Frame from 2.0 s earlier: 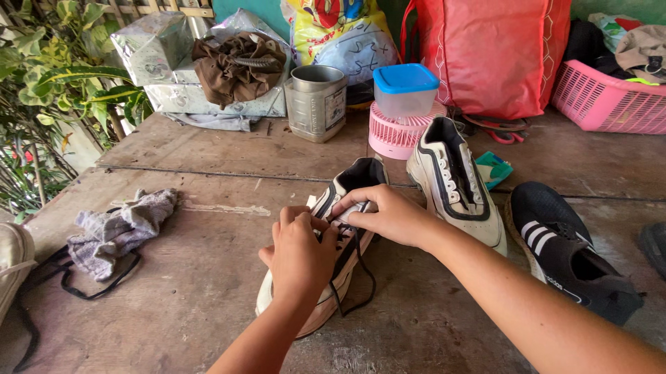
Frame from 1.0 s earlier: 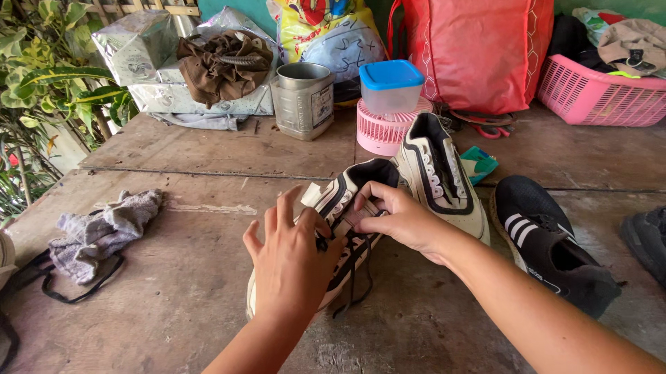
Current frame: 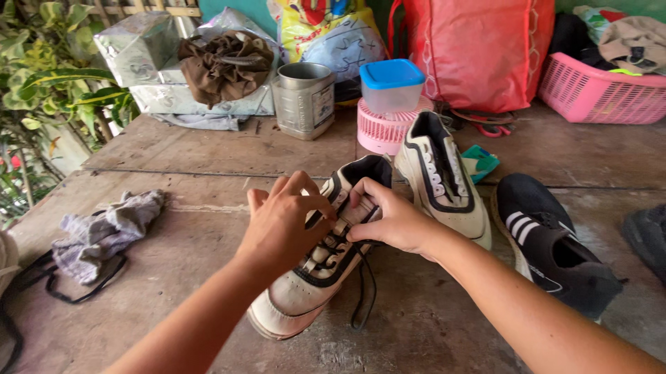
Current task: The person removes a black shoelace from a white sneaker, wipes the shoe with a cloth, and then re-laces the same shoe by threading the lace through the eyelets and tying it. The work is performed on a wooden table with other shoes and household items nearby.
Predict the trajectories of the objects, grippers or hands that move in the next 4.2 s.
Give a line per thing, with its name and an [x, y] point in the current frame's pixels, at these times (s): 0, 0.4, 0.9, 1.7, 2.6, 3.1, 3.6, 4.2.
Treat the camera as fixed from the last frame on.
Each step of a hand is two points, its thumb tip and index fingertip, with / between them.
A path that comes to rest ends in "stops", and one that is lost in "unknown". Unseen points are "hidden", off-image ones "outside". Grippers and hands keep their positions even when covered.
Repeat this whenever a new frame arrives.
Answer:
white sneaker with black trim: [322, 255] [341, 264] [334, 264] [350, 266] [350, 266] [350, 266] [350, 266] [359, 261]
black shoelace: [331, 244] [346, 255] [350, 252] [340, 251] [356, 237] [362, 239] stops
left hand: [330, 228]/[330, 220] [344, 235]/[342, 230] [339, 220]/[341, 208] [316, 219]/[314, 220] [281, 155]/[290, 175] [299, 153]/[325, 158] [297, 156]/[305, 160] [373, 207]/[367, 193]
right hand: [350, 237]/[356, 211] [354, 237]/[351, 212] [356, 227]/[339, 207] [374, 249]/[380, 255] [434, 184]/[440, 215] [394, 176]/[402, 198] [427, 184]/[428, 206] [484, 131]/[486, 147]

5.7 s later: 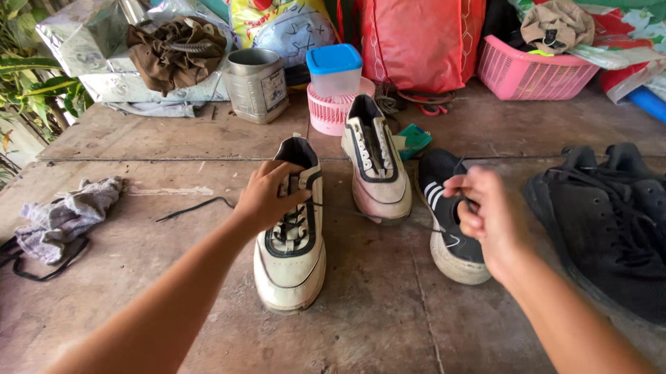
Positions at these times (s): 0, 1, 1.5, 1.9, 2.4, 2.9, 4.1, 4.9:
white sneaker with black trim: [291, 226] [292, 212] [272, 217] [263, 214] [271, 216] [276, 220] [289, 227] [271, 220]
black shoelace: [292, 216] [308, 201] [296, 208] [289, 207] [291, 207] [295, 205] [289, 206] [288, 203]
left hand: [304, 197]/[297, 171] [293, 184]/[304, 181] [289, 197]/[297, 190] [289, 194]/[292, 186] [291, 197]/[287, 190] [190, 88]/[201, 96] [278, 137]/[274, 125] [229, 115]/[228, 109]
right hand: [472, 175]/[453, 190] [366, 185]/[366, 178] [312, 185]/[315, 184] [307, 193]/[309, 190] [305, 193]/[307, 189] [315, 181]/[305, 184] [307, 160]/[308, 171] [262, 148]/[261, 160]

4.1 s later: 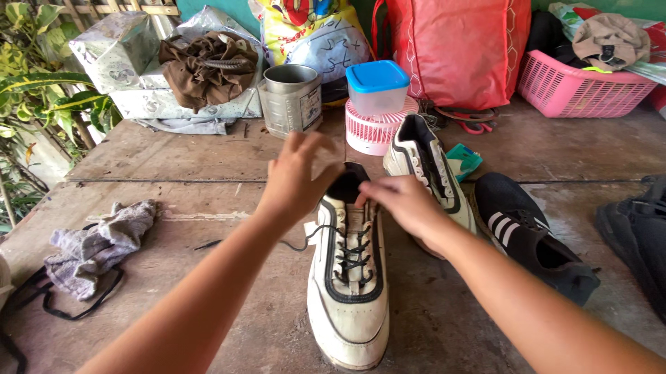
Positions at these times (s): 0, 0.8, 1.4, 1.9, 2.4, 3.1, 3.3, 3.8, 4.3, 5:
left hand: [340, 168]/[336, 154] [288, 144]/[287, 137] [290, 195]/[293, 194] [332, 231]/[327, 224] [342, 230]/[337, 228] [364, 214]/[364, 205] [363, 192]/[363, 188] [380, 175]/[379, 172] [383, 211]/[371, 200] [380, 218]/[375, 197]
right hand: [366, 191]/[365, 202] [336, 185]/[330, 197] [358, 224]/[356, 220] [349, 233]/[355, 227] [349, 232]/[353, 227] [488, 96]/[485, 101] [412, 160]/[415, 150] [376, 187]/[365, 193] [442, 147]/[430, 162] [403, 173]/[393, 186]

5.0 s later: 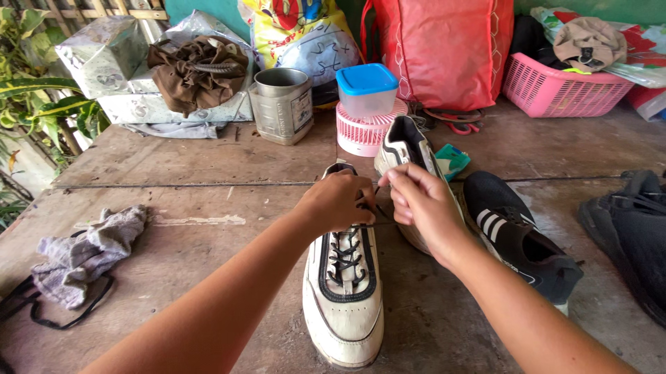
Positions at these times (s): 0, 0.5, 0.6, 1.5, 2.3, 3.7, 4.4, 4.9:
white sneaker with black trim: [343, 268] [344, 268] [344, 268] [343, 267] [343, 268] [343, 268] [356, 271] [359, 277]
left hand: [371, 220]/[366, 199] [266, 181]/[274, 181] [222, 194]/[229, 200] [341, 220]/[346, 214] [346, 221]/[347, 212] [294, 173]/[312, 143] [356, 187]/[351, 188] [359, 232]/[344, 201]
right hand: [392, 175]/[383, 187] [395, 159]/[385, 172] [404, 161]/[394, 171] [386, 211]/[380, 209] [374, 212]/[374, 211] [369, 214]/[357, 202] [359, 201]/[351, 207] [433, 153]/[424, 156]

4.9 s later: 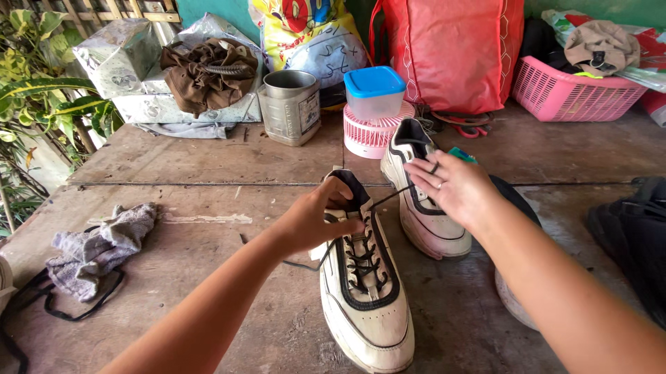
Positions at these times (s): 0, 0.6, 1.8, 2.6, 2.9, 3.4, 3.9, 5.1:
left hand: [363, 230]/[348, 199] [322, 212]/[317, 216] [291, 237]/[283, 237] [215, 180]/[221, 176] [316, 223]/[320, 223] [317, 218]/[315, 221] [327, 221]/[323, 218] [344, 176]/[345, 190]
right hand: [438, 153]/[430, 156] [342, 218]/[351, 214] [346, 219]/[347, 212] [351, 226]/[343, 215] [347, 226]/[342, 214] [345, 229]/[350, 222] [343, 228]/[345, 220] [361, 206]/[369, 193]

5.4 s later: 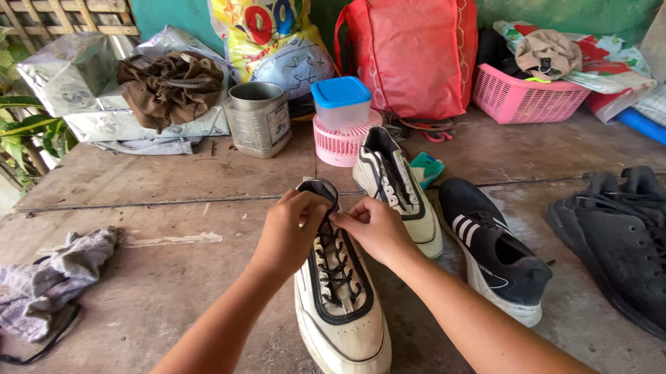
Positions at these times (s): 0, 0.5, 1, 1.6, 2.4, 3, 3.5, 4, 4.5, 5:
left hand: [322, 204]/[324, 202] [323, 217]/[317, 209] [324, 203]/[324, 200] [324, 212]/[317, 211] [310, 204]/[306, 209] [322, 206]/[315, 205] [258, 231]/[245, 245] [294, 235]/[283, 235] [278, 178]/[294, 189] [319, 208]/[323, 199]
right hand: [332, 218]/[350, 222] [333, 209]/[335, 206] [327, 214]/[322, 217] [332, 214]/[328, 206] [431, 140]/[414, 152] [329, 222]/[336, 215] [352, 216]/[352, 222] [352, 192]/[350, 207] [339, 194]/[327, 196] [331, 200]/[325, 195]

